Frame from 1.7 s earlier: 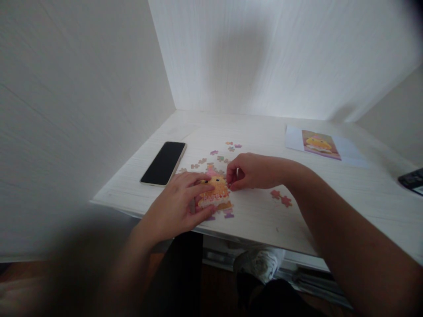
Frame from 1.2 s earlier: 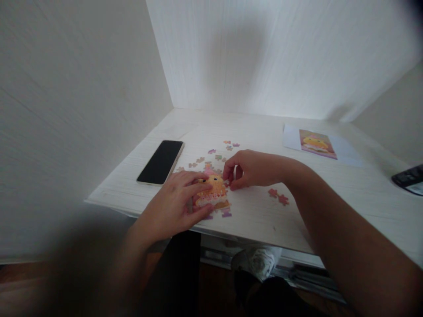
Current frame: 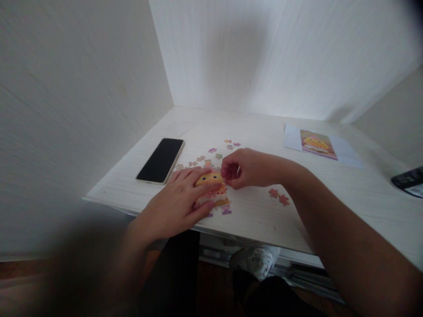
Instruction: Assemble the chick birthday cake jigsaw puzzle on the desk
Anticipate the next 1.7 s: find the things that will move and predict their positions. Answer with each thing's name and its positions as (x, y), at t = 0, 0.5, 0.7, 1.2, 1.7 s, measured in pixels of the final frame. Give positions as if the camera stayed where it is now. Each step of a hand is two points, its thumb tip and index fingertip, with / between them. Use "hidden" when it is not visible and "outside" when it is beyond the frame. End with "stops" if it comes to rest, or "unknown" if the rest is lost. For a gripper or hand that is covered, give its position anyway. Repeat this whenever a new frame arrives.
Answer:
pink jigsaw piece: (225, 182) (226, 188) (226, 188) (227, 191) (226, 187)
right hand: (233, 183)/(226, 181) (233, 192)/(228, 190) (233, 192)/(229, 191) (233, 195)/(228, 194) (230, 192)/(227, 188)

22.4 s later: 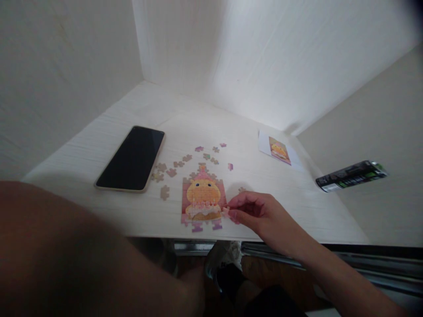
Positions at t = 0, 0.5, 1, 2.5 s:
right hand: (229, 213)/(227, 212) (229, 214)/(226, 214) (228, 224)/(221, 213) (246, 198)/(242, 187)

